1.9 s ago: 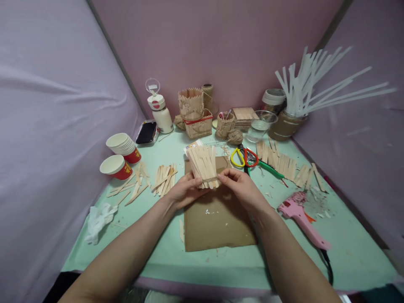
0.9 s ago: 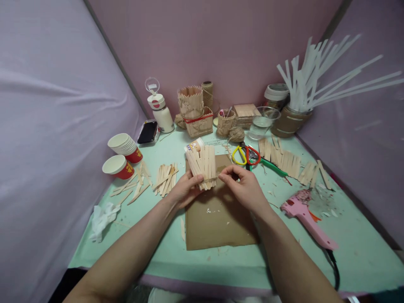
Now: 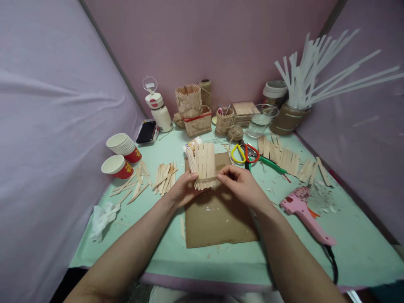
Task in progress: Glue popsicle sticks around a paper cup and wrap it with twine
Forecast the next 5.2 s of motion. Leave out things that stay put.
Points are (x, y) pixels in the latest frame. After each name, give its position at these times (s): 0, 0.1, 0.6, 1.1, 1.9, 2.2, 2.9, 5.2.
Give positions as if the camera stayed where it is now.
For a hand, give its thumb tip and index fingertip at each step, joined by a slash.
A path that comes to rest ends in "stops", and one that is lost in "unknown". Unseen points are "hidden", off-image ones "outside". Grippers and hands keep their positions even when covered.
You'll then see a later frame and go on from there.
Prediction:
paper cup covered in popsicle sticks: (203, 165) (202, 166) (205, 164) (205, 165) (200, 165) (200, 165) (207, 163) (187, 157)
strand of jute twine: (216, 177) (214, 178) (217, 176) (214, 178) (216, 175) (214, 176) (215, 176) (231, 112)
left hand: (199, 174)/(206, 169) (197, 173)/(206, 169) (200, 168)/(206, 167) (199, 169)/(207, 165) (202, 175)/(203, 161) (201, 177)/(205, 162) (203, 174)/(207, 167) (188, 165)/(197, 161)
right hand: (217, 175)/(219, 180) (216, 176)/(218, 180) (219, 173)/(220, 177) (215, 176)/(218, 180) (219, 174)/(220, 177) (219, 174)/(219, 178) (217, 175)/(218, 178) outside

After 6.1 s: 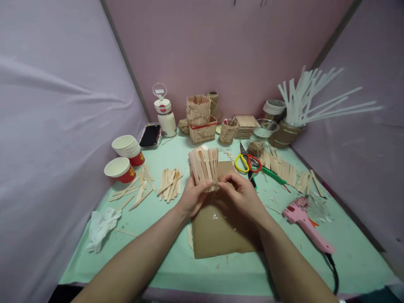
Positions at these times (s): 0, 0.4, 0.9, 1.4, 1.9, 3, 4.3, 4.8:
paper cup covered in popsicle sticks: (205, 168) (207, 169) (209, 170) (212, 172) (213, 171) (227, 165) (225, 153) (216, 168)
strand of jute twine: (217, 183) (220, 184) (221, 183) (222, 186) (225, 184) (244, 207) (232, 170) (223, 183)
left hand: (213, 180)/(208, 165) (215, 180)/(210, 164) (215, 182)/(213, 166) (214, 183)/(218, 169) (212, 181)/(217, 174) (207, 170)/(220, 180) (230, 171)/(222, 148) (226, 189)/(215, 168)
right hand: (218, 183)/(221, 187) (222, 182)/(226, 188) (225, 181)/(226, 186) (223, 182)/(225, 187) (225, 182)/(227, 179) (234, 173)/(243, 186) (232, 170)/(229, 173) (224, 181)/(225, 186)

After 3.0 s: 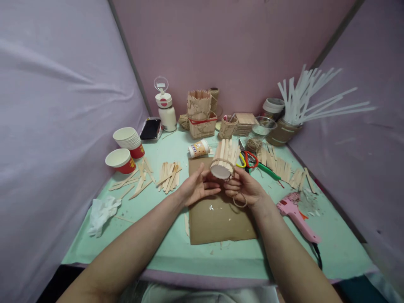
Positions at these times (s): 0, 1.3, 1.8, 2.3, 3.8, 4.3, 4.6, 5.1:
paper cup covered in popsicle sticks: (225, 159) (224, 148) (214, 161) (210, 161) (213, 163) stops
strand of jute twine: (239, 199) (229, 163) (220, 175) (221, 175) (224, 174) (219, 177) (224, 176) (224, 176)
left hand: (205, 163)/(218, 173) (227, 165)/(220, 143) (222, 181)/(213, 162) (220, 179)/(206, 159) (216, 174)/(216, 167) (218, 175)/(216, 167) (215, 175)/(217, 169) (212, 175)/(217, 168)
right hand: (231, 166)/(239, 180) (229, 164)/(226, 167) (221, 173)/(222, 178) (221, 173)/(224, 179) (225, 172)/(224, 172) (220, 175)/(219, 170) (226, 174)/(227, 173) (226, 173)/(227, 178)

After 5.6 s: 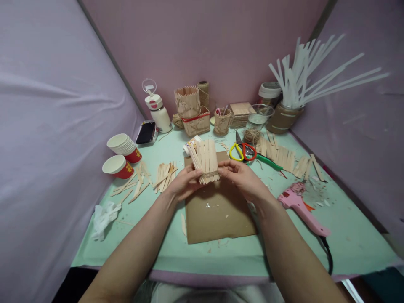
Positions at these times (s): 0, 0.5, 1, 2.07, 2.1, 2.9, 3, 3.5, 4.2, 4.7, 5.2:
left hand: (204, 171)/(208, 162) (208, 173)/(210, 164) (204, 170)/(207, 166) (200, 173)/(208, 165) (200, 172)/(208, 164) (205, 168)/(207, 164) (203, 167)/(207, 164) (200, 168)/(209, 164) (203, 167)/(212, 164) (212, 173)/(209, 160) (206, 171)/(206, 160)

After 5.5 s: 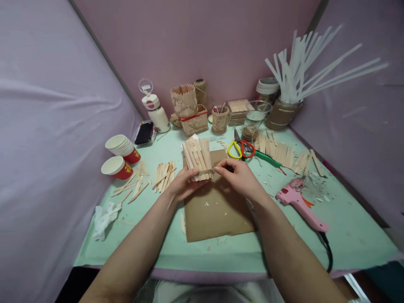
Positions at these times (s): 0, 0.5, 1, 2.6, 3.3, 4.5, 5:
paper cup covered in popsicle sticks: (198, 159) (200, 160) (203, 159) (175, 154) (190, 162) (204, 163) (188, 152)
strand of jute twine: (213, 169) (214, 171) (213, 172) (222, 150) (206, 180) (214, 176) (210, 168)
left hand: (200, 169)/(203, 159) (198, 172)/(204, 162) (203, 171)/(208, 162) (176, 169)/(192, 156) (192, 179)/(206, 166) (197, 173)/(208, 168) (192, 161)/(194, 159)
right hand: (215, 167)/(216, 173) (215, 168)/(218, 173) (213, 170)/(210, 165) (243, 150)/(243, 145) (208, 181)/(209, 188) (218, 174)/(219, 179) (238, 168)/(237, 165)

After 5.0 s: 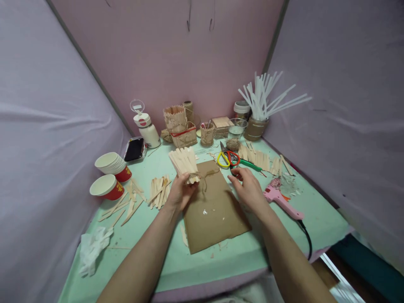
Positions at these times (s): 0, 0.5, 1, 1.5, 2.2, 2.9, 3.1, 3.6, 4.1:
paper cup covered in popsicle sticks: (185, 164) (178, 162) (175, 162) (178, 162) (181, 164) (189, 166) (191, 168) (190, 167) (197, 169)
red and yellow scissors: (227, 157) (223, 156) (240, 160) (239, 228) (222, 220) (219, 215) (220, 215) (236, 190) (228, 174)
strand of jute twine: (206, 178) (204, 175) (200, 176) (200, 177) (204, 177) (210, 175) (211, 176) (216, 180) (216, 180)
left hand: (190, 172)/(191, 170) (184, 169)/(183, 167) (182, 168)/(181, 166) (184, 169)/(184, 166) (193, 174)/(185, 164) (199, 177)/(194, 168) (201, 178)/(196, 169) (195, 174)/(198, 172) (200, 176)/(202, 174)
right hand: (229, 175)/(228, 172) (222, 160)/(226, 154) (250, 161)/(247, 160) (240, 254)/(232, 236) (210, 226)/(217, 230) (212, 219)/(217, 215) (213, 217)/(218, 218) (230, 194)/(236, 201) (233, 179)/(234, 176)

